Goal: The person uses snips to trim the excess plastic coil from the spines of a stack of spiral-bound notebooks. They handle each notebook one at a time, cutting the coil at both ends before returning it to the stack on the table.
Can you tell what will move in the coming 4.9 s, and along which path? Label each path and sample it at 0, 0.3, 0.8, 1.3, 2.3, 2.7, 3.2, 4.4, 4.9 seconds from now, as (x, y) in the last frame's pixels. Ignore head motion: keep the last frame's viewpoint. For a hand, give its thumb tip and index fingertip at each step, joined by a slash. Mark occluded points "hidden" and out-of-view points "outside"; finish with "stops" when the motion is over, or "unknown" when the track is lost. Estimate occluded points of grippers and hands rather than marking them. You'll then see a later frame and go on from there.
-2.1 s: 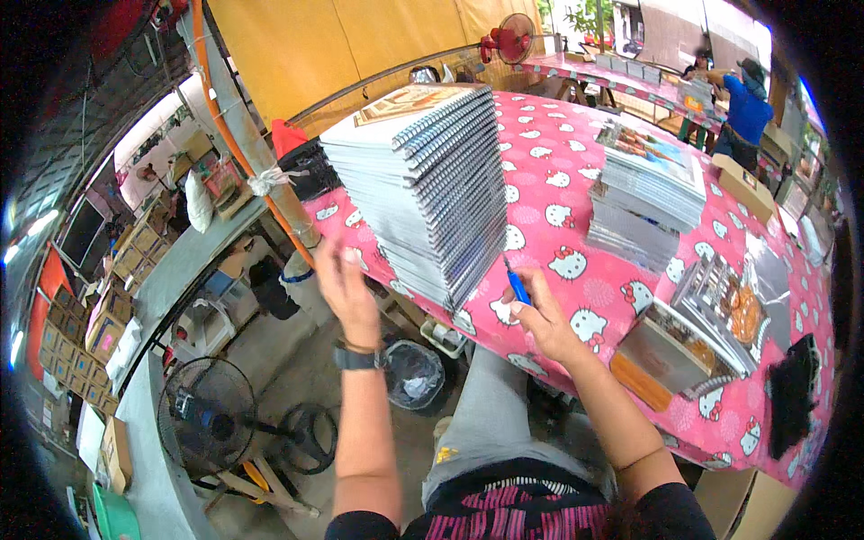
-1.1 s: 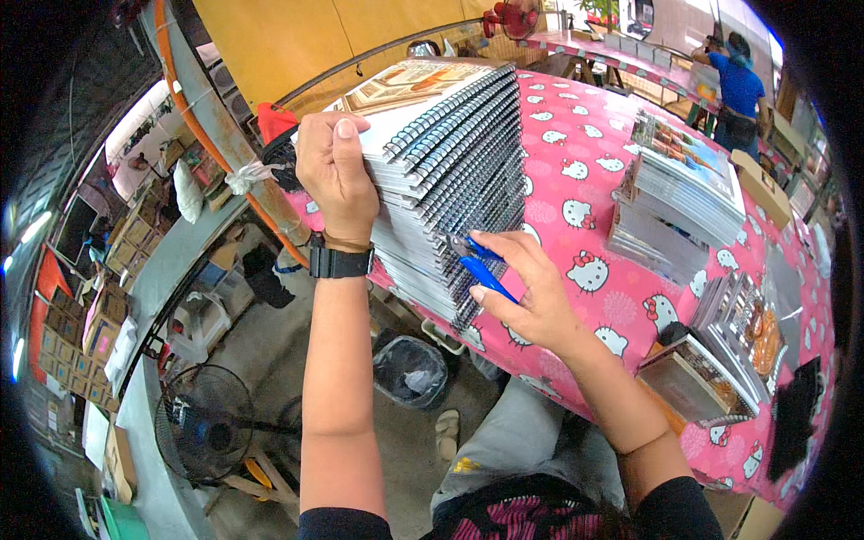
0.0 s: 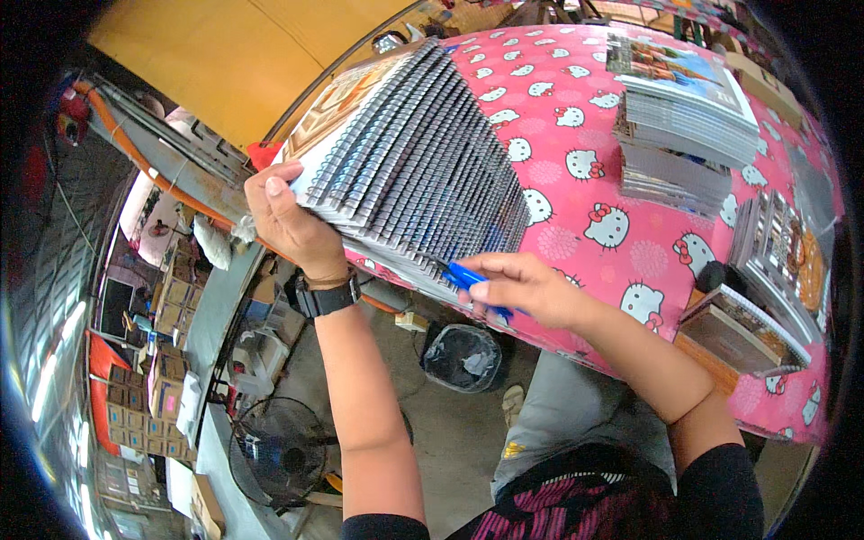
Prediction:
blue-handled snips: (467, 281) (469, 291) (472, 284) (478, 294) (484, 292) (490, 291) (496, 306) (498, 308) (502, 310)
tall stack of spiral-bound notebooks: (405, 169) (414, 166) stops
left hand: (269, 180)/(295, 170) (261, 184)/(290, 170) stops
right hand: (482, 296)/(456, 270) (477, 291)/(462, 289) (480, 299)/(464, 289) (487, 308)/(465, 286) (489, 312)/(474, 282) (499, 311)/(483, 269) (494, 308)/(480, 299) (494, 313)/(483, 306) (500, 315)/(488, 306)

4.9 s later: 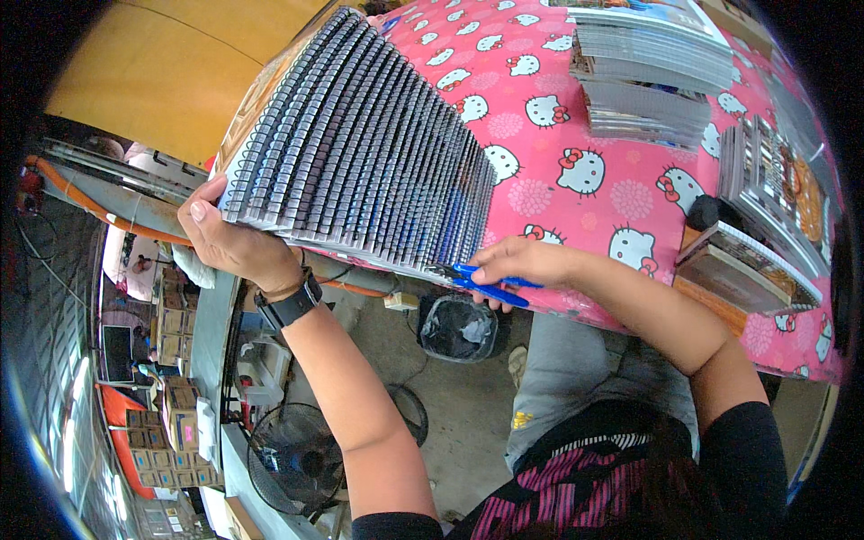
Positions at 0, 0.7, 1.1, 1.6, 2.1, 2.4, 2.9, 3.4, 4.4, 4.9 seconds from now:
blue-handled snips: (479, 281) (477, 272) (479, 269) (506, 266) (510, 270) (539, 250) (517, 249) (509, 269) (509, 257) (495, 264)
tall stack of spiral-bound notebooks: (355, 148) (356, 151) (353, 152) (352, 182) (352, 182) (352, 182) (352, 182) (344, 164) (359, 167) (359, 167)
left hand: (187, 213)/(221, 177) (185, 216)/(220, 175) (186, 212)/(219, 181) (359, 291)/(336, 276) (467, 301)/(445, 293) (476, 308)/(449, 299) (462, 289)/(448, 281) (311, 203)/(204, 232) (384, 291)/(358, 276) (462, 289)/(448, 282)
right hand: (477, 287)/(465, 278) (484, 290)/(471, 271) (493, 290)/(472, 253) (524, 279)/(510, 250) (532, 280)/(514, 242) (556, 266)/(542, 236) (523, 265)/(523, 245) (527, 278)/(512, 251) (527, 273)/(516, 245) (518, 276)/(501, 243)

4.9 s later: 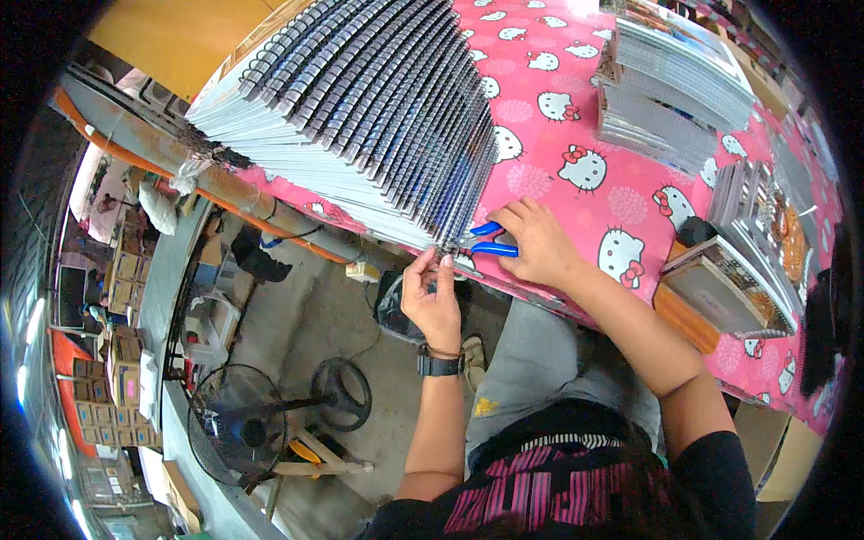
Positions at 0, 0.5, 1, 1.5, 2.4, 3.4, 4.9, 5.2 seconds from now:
blue-handled snips: (485, 240) (485, 241) (485, 246) (484, 247) (484, 246) (480, 249) (523, 229) (527, 220)
left hand: (446, 259)/(431, 251) (445, 260)/(430, 250) (445, 260)/(431, 253) (447, 263)/(432, 257) (445, 265)/(429, 263) (446, 265)/(431, 263) (377, 301)/(361, 291) (416, 294)/(397, 278)
right hand: (506, 256)/(495, 220) (506, 256)/(502, 225) (505, 258)/(502, 234) (505, 257)/(504, 237) (509, 251)/(505, 229) (509, 254)/(500, 230) (530, 246)/(526, 219) (523, 246)/(515, 218)

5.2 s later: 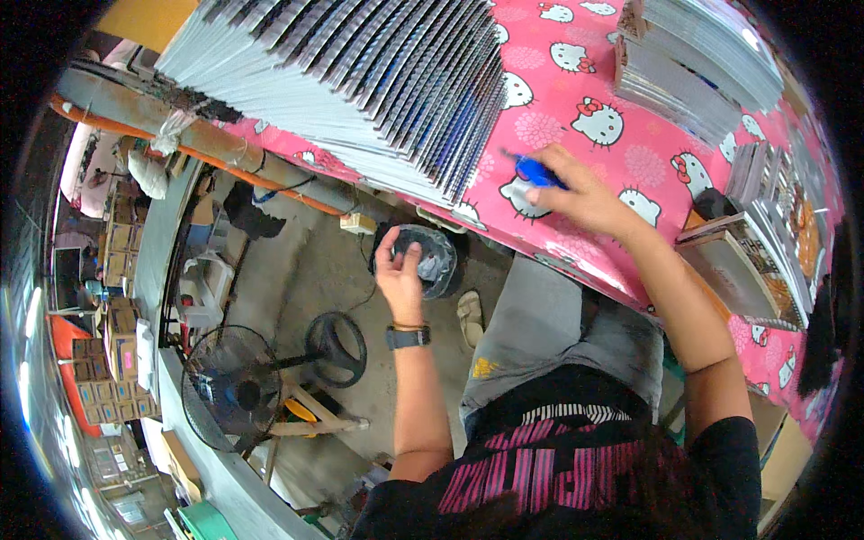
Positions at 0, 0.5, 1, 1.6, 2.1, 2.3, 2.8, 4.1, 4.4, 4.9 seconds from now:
blue-handled snips: (535, 170) (489, 199) (491, 197) (487, 201) (498, 208) (492, 201) (491, 201) (503, 213) (490, 206) (503, 214)
left hand: (411, 248)/(391, 231) (421, 202)/(381, 180) (428, 201)/(381, 179) (432, 203)/(380, 179) stops
right hand: (530, 198)/(521, 167) (496, 223)/(480, 178) (500, 219)/(486, 177) (501, 220)/(485, 184) (494, 214)/(490, 211) (503, 221)/(486, 186) (506, 222)/(487, 185) (486, 198)/(493, 221) (496, 227)/(486, 195) (492, 203)/(489, 223)

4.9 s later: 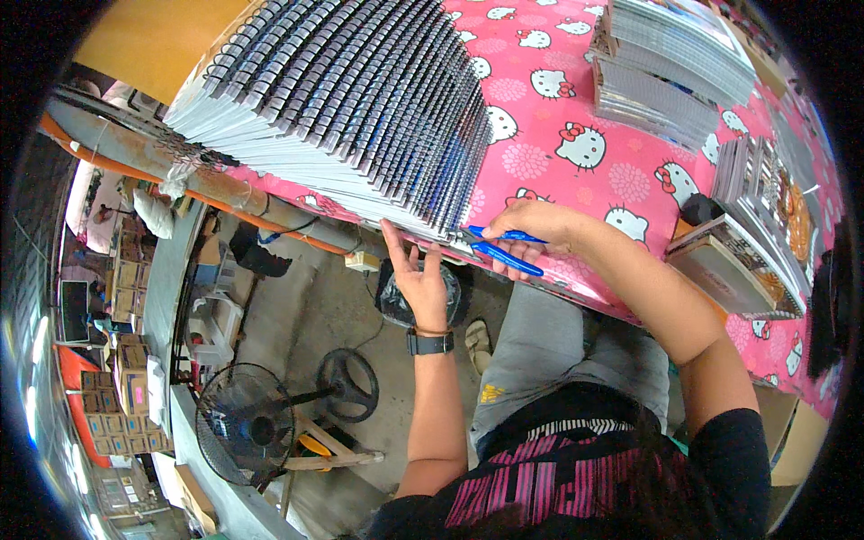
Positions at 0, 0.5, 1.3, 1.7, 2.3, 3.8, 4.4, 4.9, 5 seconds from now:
blue-handled snips: (498, 246) (486, 238) (488, 240) (487, 240) (486, 231) (521, 209) (602, 193) stops
tall stack of spiral-bound notebooks: (352, 111) (352, 111) (352, 111) (352, 111) (352, 111) (352, 111) (350, 95) (360, 99) (385, 87)
left hand: (436, 247)/(383, 222) (436, 246)/(383, 221) (437, 245)/(385, 221) (437, 245)/(384, 222) (436, 248)/(384, 222) (386, 246)/(350, 229) (376, 230)/(367, 209) (417, 258)/(399, 235) (445, 269)/(423, 238)
right hand: (487, 235)/(487, 254) (502, 258)/(484, 220) (498, 258)/(491, 225) (498, 259)/(486, 228) (498, 249)/(492, 230) (526, 231)/(529, 199) (486, 204)/(492, 181) (493, 149)/(484, 142) (514, 132)/(501, 133)

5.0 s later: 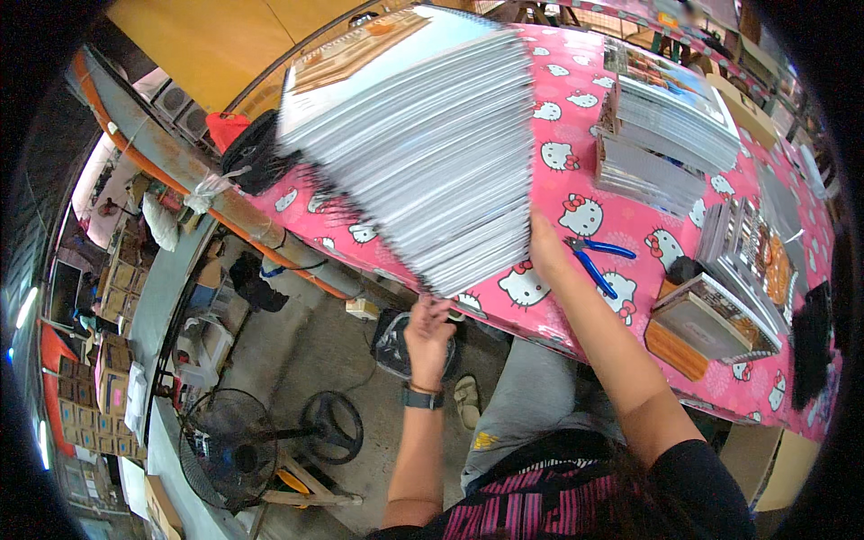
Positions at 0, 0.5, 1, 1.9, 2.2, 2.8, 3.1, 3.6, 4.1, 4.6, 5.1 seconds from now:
blue-handled snips: (595, 258) (595, 258) (595, 258) (588, 244) (604, 249) (628, 171) (611, 163) (616, 77) (608, 67) (606, 67) (604, 77)
tall stack of spiral-bound notebooks: (421, 151) (447, 143) (457, 135) (512, 111) (512, 111) (490, 126) (486, 130) (496, 129) stops
left hand: (450, 321)/(432, 292) (547, 312)/(514, 269) (420, 249)/(405, 225) (327, 243)/(305, 218) (556, 42)/outside (546, 66)/(554, 42) (543, 71)/(548, 48) (589, 35)/(572, 46) (593, 44)/(573, 55) (598, 52)/(565, 59) (591, 54)/(558, 55)
right hand: (523, 201)/(510, 201) (560, 221)/(545, 215) (529, 269)/(544, 224) (574, 276)/(604, 227) (593, 280)/(616, 245) (593, 198)/(595, 173) (578, 192)/(580, 161) (593, 106)/(608, 95) (588, 92)/(610, 71) (584, 86)/(602, 87) (586, 105)/(608, 83)

